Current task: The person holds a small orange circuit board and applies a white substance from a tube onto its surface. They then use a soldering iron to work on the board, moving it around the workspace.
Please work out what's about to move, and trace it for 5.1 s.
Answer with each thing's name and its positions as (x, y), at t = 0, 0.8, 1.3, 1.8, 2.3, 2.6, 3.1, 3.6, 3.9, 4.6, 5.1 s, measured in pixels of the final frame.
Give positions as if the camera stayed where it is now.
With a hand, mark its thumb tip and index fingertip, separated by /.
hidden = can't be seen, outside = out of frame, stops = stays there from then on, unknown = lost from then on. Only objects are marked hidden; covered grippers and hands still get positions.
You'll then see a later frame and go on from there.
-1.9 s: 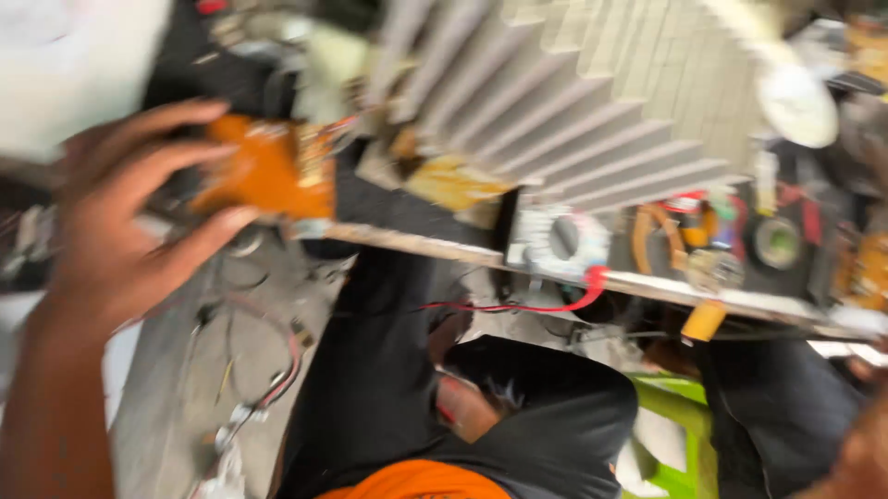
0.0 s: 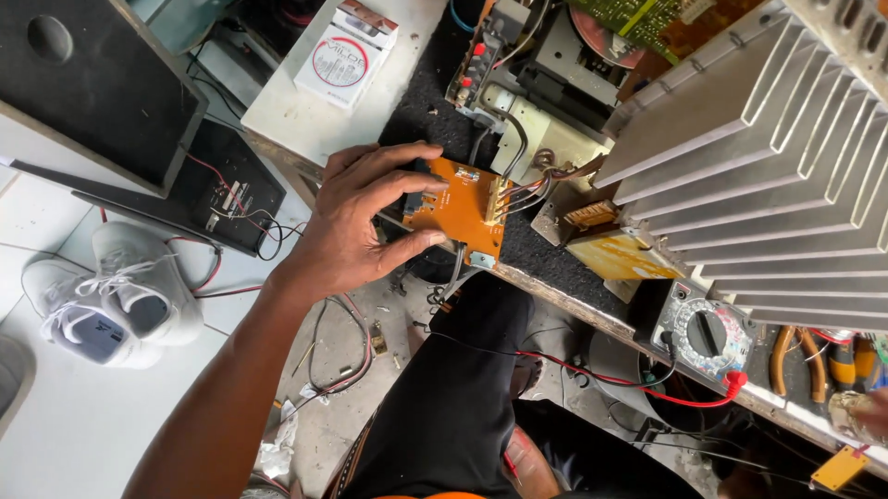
small white glue bottle: hidden (547, 277) (531, 269) (528, 266) (534, 255) (537, 254) (550, 254) (547, 253) (557, 259) (540, 255) (542, 257)

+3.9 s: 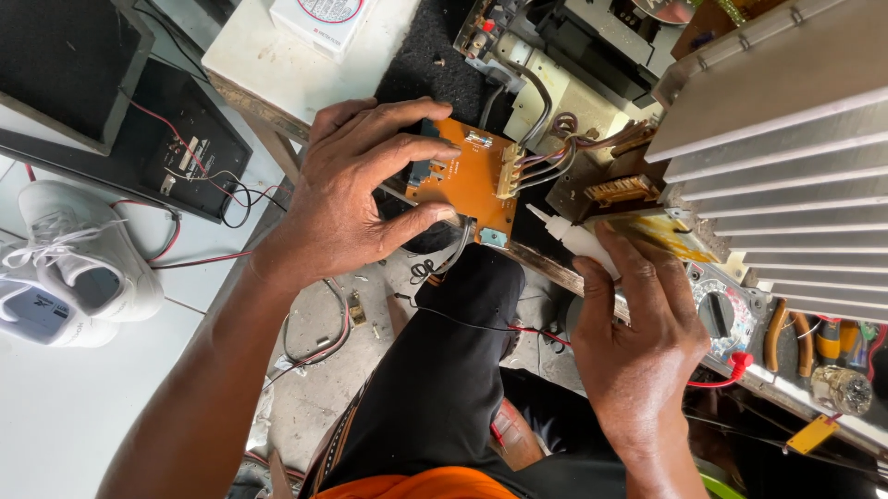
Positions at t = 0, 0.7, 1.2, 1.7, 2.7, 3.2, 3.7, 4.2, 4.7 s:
small white glue bottle: (580, 241) (561, 237) (563, 239) (567, 236) (543, 249) stops
right hand: (589, 255)/(604, 232) (573, 248)/(582, 226) (574, 252)/(581, 229) (576, 249)/(587, 226) (559, 260)/(565, 238) (559, 260)/(561, 237) (568, 259)/(571, 235) (558, 258)/(558, 235) (566, 257)/(563, 235)

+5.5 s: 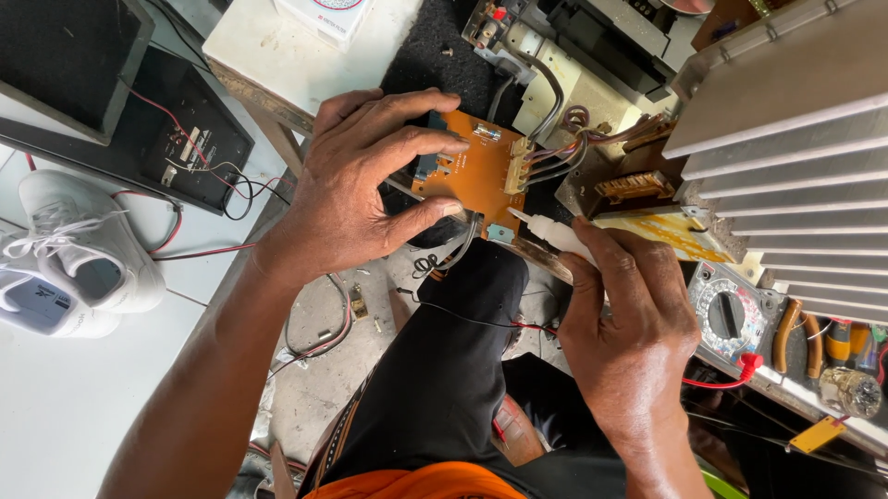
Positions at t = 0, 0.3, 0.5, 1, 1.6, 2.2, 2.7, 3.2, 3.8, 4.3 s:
small orange circuit board: (473, 164) (473, 164) (473, 165) (472, 164) (472, 165) (474, 165) (474, 164) (485, 174) (496, 174) (515, 174)
small white glue bottle: (562, 237) (569, 230) (579, 231) (560, 231) (573, 231) (548, 249) (576, 232) (617, 347) (666, 416) (727, 429)
left hand: (462, 197)/(460, 152) (463, 197)/(460, 151) (463, 198)/(461, 150) (463, 199)/(460, 152) (462, 199)/(460, 152) (464, 198)/(460, 153) (463, 197)/(461, 151) (469, 205)/(466, 153) (464, 214)/(484, 151) (460, 220)/(482, 122)
right hand: (582, 247)/(581, 226) (593, 242)/(591, 219) (597, 242)/(599, 222) (584, 243)/(581, 221) (591, 243)/(594, 219) (566, 259)/(568, 236) (592, 244)/(597, 222) (613, 373)/(636, 335) (648, 427)/(672, 406) (706, 436)/(732, 416)

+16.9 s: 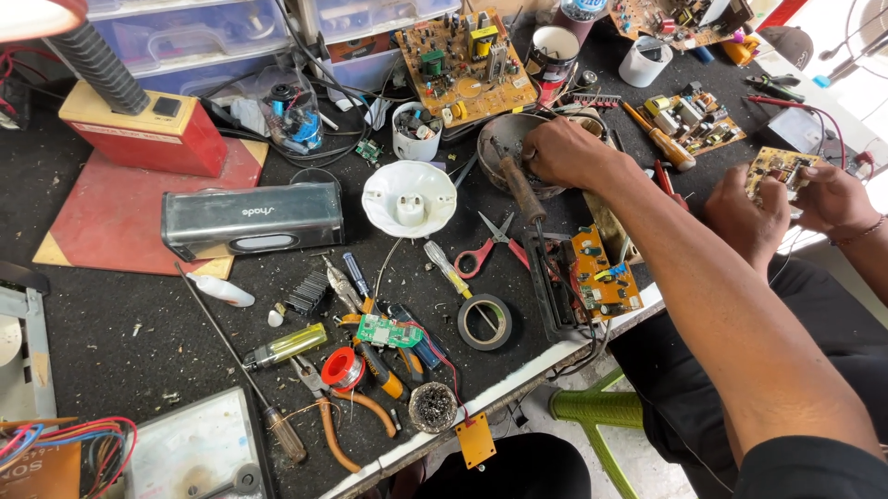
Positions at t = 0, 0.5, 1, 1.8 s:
right hand: (534, 163)/(526, 160) (563, 131)/(573, 135) unknown

